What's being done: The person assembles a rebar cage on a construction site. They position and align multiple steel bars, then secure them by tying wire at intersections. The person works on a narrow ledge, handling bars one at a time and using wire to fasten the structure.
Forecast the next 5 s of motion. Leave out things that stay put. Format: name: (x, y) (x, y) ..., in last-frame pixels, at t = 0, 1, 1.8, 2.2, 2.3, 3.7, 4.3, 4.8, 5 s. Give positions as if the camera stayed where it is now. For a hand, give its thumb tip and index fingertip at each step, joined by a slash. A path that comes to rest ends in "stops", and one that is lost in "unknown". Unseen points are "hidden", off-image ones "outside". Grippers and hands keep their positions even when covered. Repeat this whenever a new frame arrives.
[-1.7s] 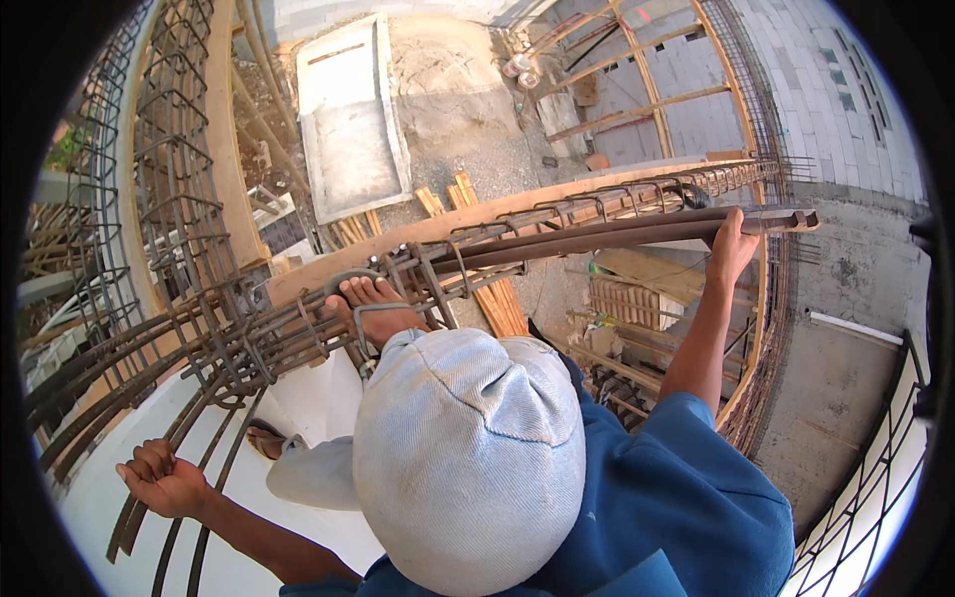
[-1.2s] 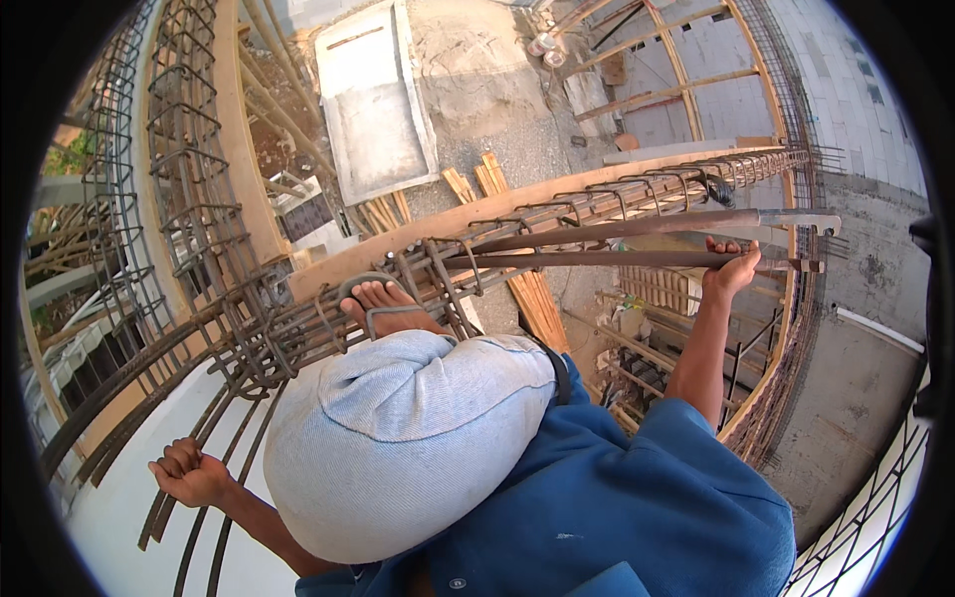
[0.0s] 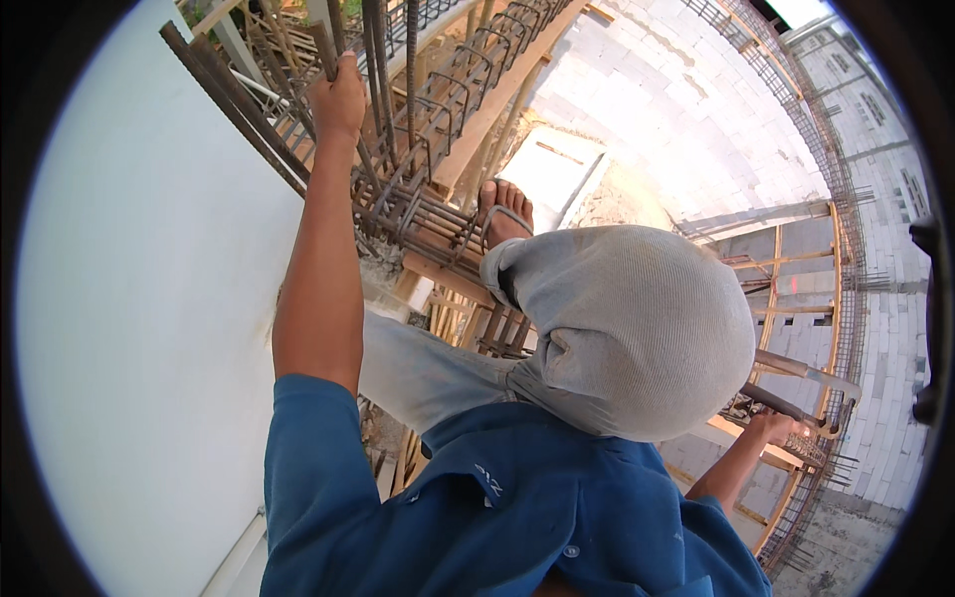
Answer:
thin tie wire: hidden (704, 235) hidden hidden hidden (400, 185) hidden hidden hidden
left hand: (348, 55)/(353, 88) (342, 70)/(343, 108) (343, 67)/(348, 104) (448, 235)/(427, 218) (497, 352)/(494, 336) (384, 220)/(358, 195) (391, 217)/(368, 192) (363, 197)/(373, 198) (365, 195)/(382, 199)
right hand: (805, 437)/(786, 423) (729, 292)/(715, 309) (558, 398)/(536, 377) (560, 397)/(547, 375) (561, 399)/(548, 379) (416, 166)/(413, 165) (374, 177)/(372, 177) (394, 221)/(376, 179) (392, 221)/(384, 172)

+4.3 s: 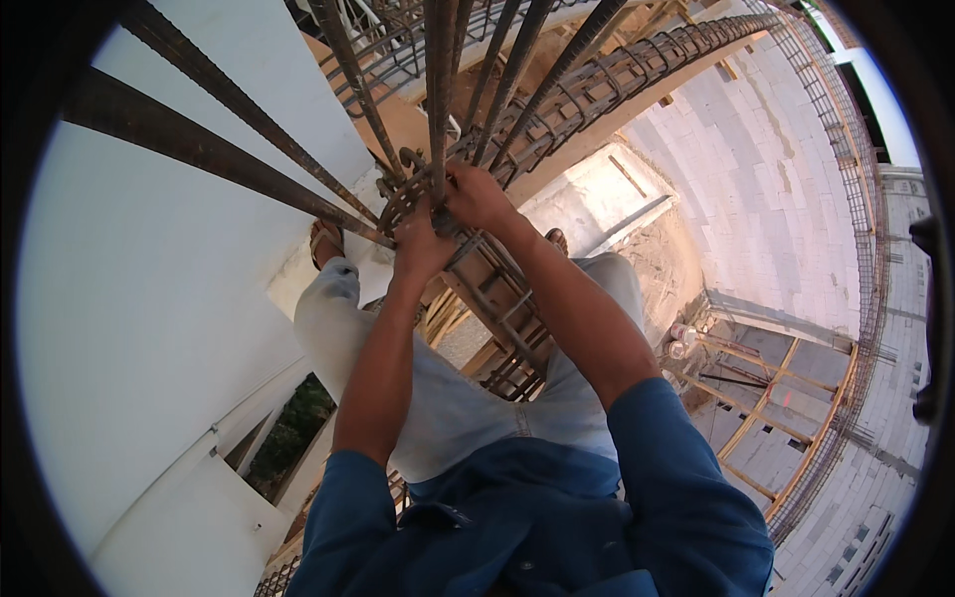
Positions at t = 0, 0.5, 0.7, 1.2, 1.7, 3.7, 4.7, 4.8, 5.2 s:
thin tie wire: hidden hidden hidden hidden (459, 234) (444, 243) (427, 243) (425, 243) (417, 243)
left hand: (443, 233)/(427, 192) (420, 197)/(431, 198) (423, 196)/(441, 206) (439, 224)/(435, 222) (452, 221)/(455, 238) (438, 244)/(439, 265) (450, 202)/(436, 215) (466, 207)/(441, 209) (439, 177)/(413, 206)
right hand: (441, 183)/(438, 180) (446, 244)/(443, 186) (443, 243)/(455, 181) (453, 230)/(462, 215) (470, 229)/(465, 216) (464, 224)/(470, 214) (422, 228)/(426, 238) (416, 221)/(421, 228) (475, 314)/(482, 290)

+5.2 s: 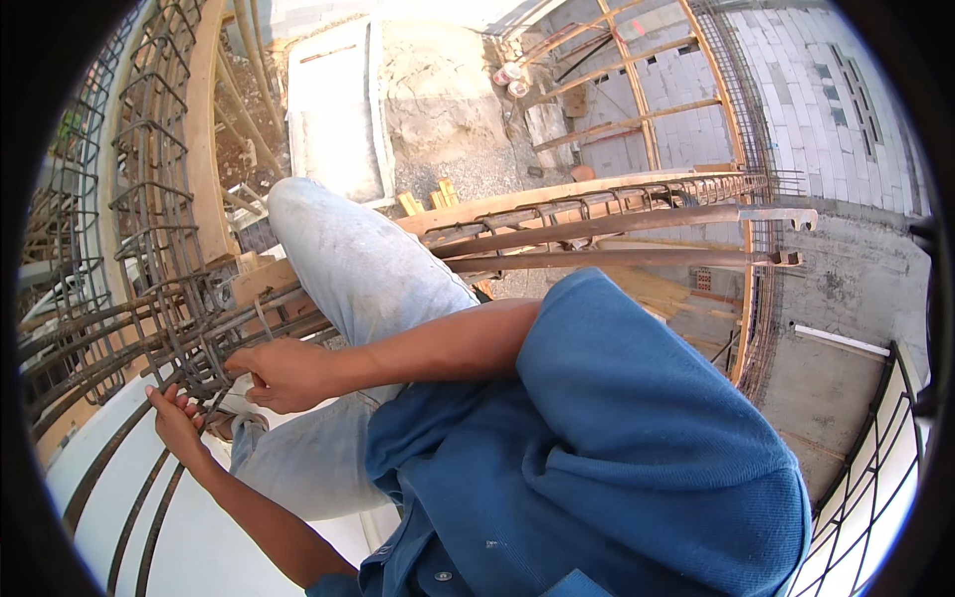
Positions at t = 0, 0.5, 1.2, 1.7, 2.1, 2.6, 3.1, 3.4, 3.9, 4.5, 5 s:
steel tying pincers: hidden hidden (614, 257) (682, 321) (365, 355) (222, 376) (200, 326) (198, 319) (236, 321) (245, 310) (223, 337)
thin tie wire: (209, 397) (269, 397) hidden hidden (196, 365) (200, 345) (206, 348) (206, 347) (192, 353) (185, 292) (201, 335)
left hand: (157, 370)/(182, 387) (114, 397)/(144, 409) (116, 389)/(150, 397) (133, 383)/(141, 374) (203, 352)/(214, 352) (207, 331)/(216, 317) (215, 330)/(224, 320) (213, 333)/(224, 322) (192, 334)/(203, 317) (198, 334)/(220, 304) (185, 343)/(209, 314)
right hand: (259, 397)/(246, 374) (554, 260)/(565, 258) (620, 247)/(622, 247) (707, 273)/(677, 261) (341, 358)/(324, 337) (240, 386)/(223, 374) (213, 308)/(205, 316) (212, 304)/(196, 308) (226, 349)/(242, 339) (258, 329)/(267, 290) (222, 360)/(251, 350)

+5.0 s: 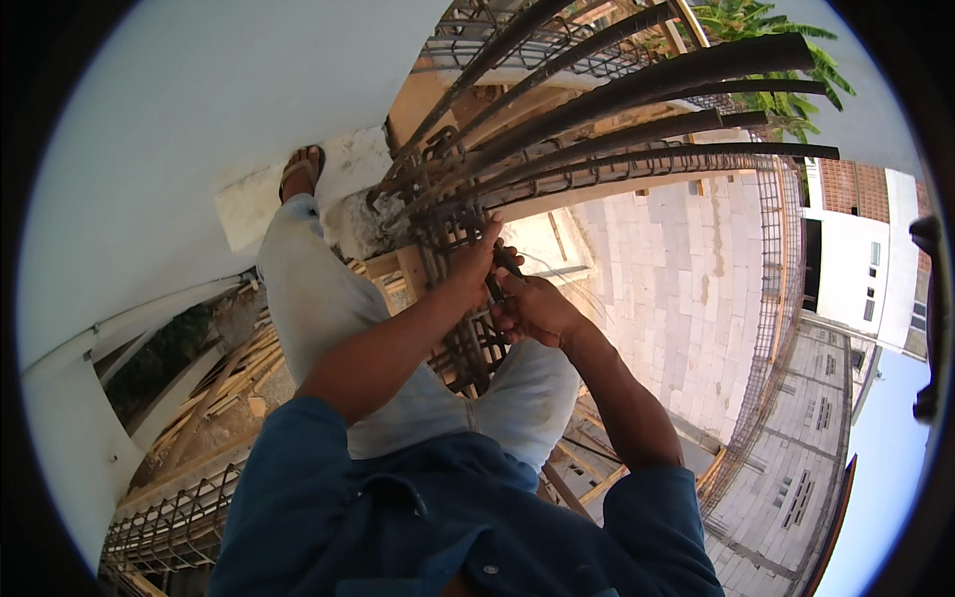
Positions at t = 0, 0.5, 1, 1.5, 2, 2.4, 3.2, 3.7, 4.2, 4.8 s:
steel tying pincers: (503, 264) (518, 250) (520, 234) (504, 259) (516, 253) (528, 244) (506, 275) (484, 274) (480, 278) (449, 318)
thin tie wire: (534, 260) (574, 247) (487, 221) (477, 219) hidden hidden hidden hidden hidden (458, 237)
left hand: (495, 214)/(504, 241) (501, 213)/(508, 228) (508, 204)/(525, 229) (504, 218)/(512, 240) (515, 217)/(511, 232) (517, 206)/(520, 220) (509, 224)/(500, 241) (491, 220)/(489, 247) (488, 237)/(482, 250) (444, 261)/(457, 269)
right hand: (501, 270)/(495, 295) (524, 285)/(548, 259) (553, 245)/(557, 240) (506, 290)/(514, 303) (531, 287)/(551, 262) (557, 252)/(562, 249) (507, 301)/(539, 276) (496, 284)/(484, 308) (466, 306)/(479, 306) (451, 371)/(455, 327)

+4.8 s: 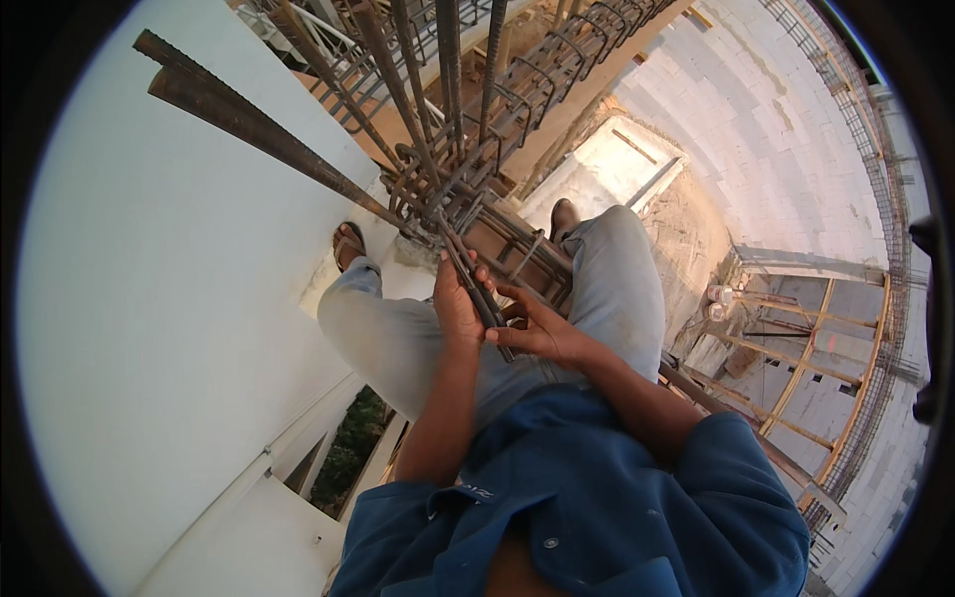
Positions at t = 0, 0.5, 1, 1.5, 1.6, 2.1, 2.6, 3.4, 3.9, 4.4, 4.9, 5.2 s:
steel tying pincers: (476, 291) (514, 299) (558, 300) (558, 298) (546, 299) (565, 236) (535, 250) stops
thin tie wire: (442, 224) (517, 242) (547, 291) (539, 299) (529, 303) (305, 274) (357, 254) (395, 285) (348, 302) (314, 291) (290, 310) (293, 291)
left hand: (444, 249)/(465, 246) (505, 278)/(503, 277) (541, 308)/(531, 304) (543, 315)/(529, 312) (534, 314)/(521, 310) (321, 283)/(339, 288) (372, 264)/(373, 270) (359, 270)/(383, 277) (332, 271)/(354, 290) (290, 287)/(321, 302) (260, 298)/(288, 321) (272, 291)/(303, 321)
right hand: (490, 335)/(502, 293) (520, 253)/(504, 266) (568, 306)/(558, 290) (556, 311)/(545, 289) (544, 306)/(537, 287) (584, 214)/(583, 216) (484, 258)/(502, 240) (421, 303)/(422, 282) (381, 359)/(361, 334) (370, 303)/(380, 289) (363, 352)/(371, 357) (404, 336)/(409, 328)

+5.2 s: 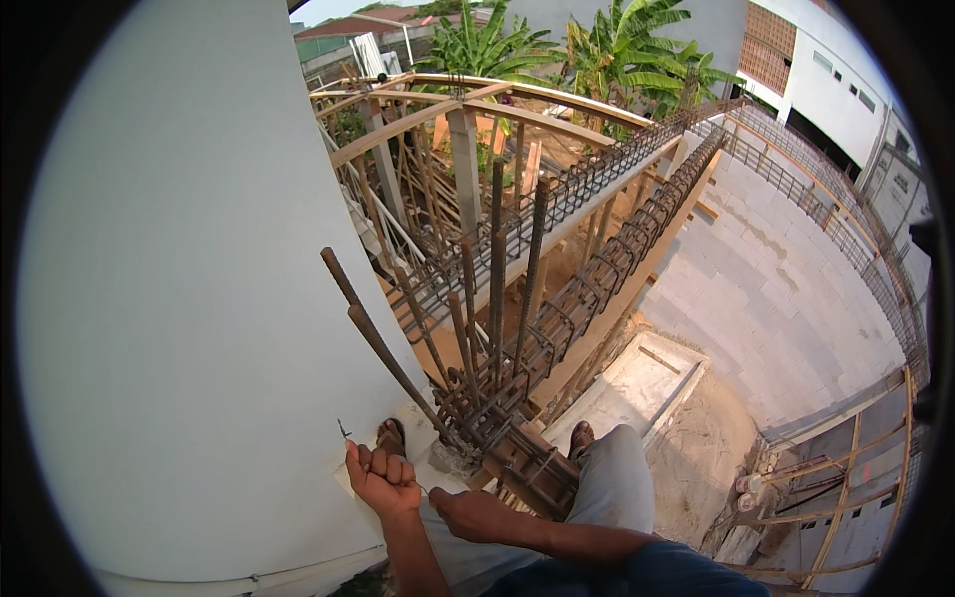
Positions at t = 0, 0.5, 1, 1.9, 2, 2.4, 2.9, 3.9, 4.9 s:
thin tie wire: (363, 454) (390, 468) (447, 483) (448, 489) (460, 481) (464, 474) (466, 455) (453, 457) (453, 445)
left hand: (348, 448)/(366, 476) (360, 448)/(371, 476) (376, 453)/(393, 485) (411, 454)/(436, 469) (449, 455)/(468, 475) (437, 434)/(444, 439) (459, 425)/(464, 430) (451, 427)/(446, 435) (453, 430)/(454, 438)
right hand: (438, 507)/(443, 504) (454, 524)/(443, 515) (476, 468)/(479, 460) (465, 504)/(460, 500) (474, 496)/(468, 489) (478, 484)/(477, 476) (477, 469)/(477, 458) (469, 460)/(470, 453) (456, 445)/(469, 455)

